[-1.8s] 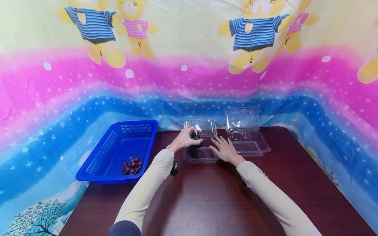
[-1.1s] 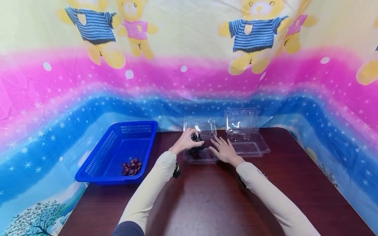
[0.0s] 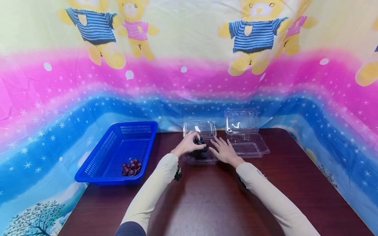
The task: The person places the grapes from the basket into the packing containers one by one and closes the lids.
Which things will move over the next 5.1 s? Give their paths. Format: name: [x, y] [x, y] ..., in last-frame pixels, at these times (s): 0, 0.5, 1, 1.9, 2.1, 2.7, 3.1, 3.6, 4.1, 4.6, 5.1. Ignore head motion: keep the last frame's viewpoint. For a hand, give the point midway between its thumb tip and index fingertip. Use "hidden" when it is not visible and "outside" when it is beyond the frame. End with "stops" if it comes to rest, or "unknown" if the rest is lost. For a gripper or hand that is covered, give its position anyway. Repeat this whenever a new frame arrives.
left hand: [204, 144] [204, 145] [203, 147] [203, 150] [203, 150] [201, 153] [200, 154] stops

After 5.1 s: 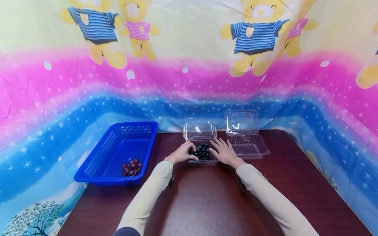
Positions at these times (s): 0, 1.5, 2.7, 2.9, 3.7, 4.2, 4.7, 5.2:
left hand: [198, 156] [198, 147] [193, 138] [192, 138] [188, 137] [186, 137] stops

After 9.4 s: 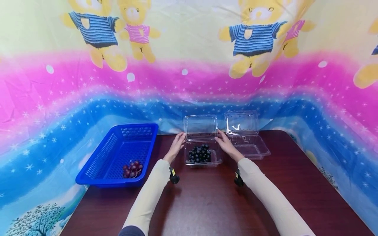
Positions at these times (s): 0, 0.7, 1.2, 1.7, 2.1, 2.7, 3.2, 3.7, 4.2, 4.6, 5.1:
right hand: [219, 134] [219, 133] [219, 132] [219, 131] [220, 131] [221, 130] [221, 128] [222, 128] [223, 126] [223, 125] [224, 123]

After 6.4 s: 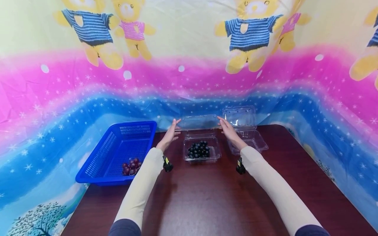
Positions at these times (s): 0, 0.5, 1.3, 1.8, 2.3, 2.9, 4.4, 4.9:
left hand: [180, 120] [179, 119] [179, 120] [180, 122] [183, 124] [183, 125] [183, 128] [183, 129]
right hand: [222, 118] [222, 118] [222, 118] [221, 120] [219, 123] [219, 124] stops

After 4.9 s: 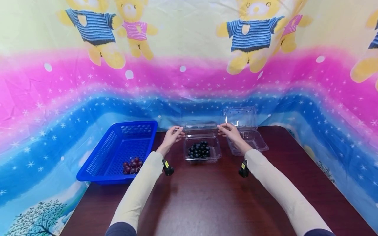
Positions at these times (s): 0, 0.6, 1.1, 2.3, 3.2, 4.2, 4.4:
left hand: [184, 129] [184, 130] [183, 129] [184, 132] [183, 135] stops
right hand: [220, 127] [220, 128] [222, 127] [222, 129] [223, 133] stops

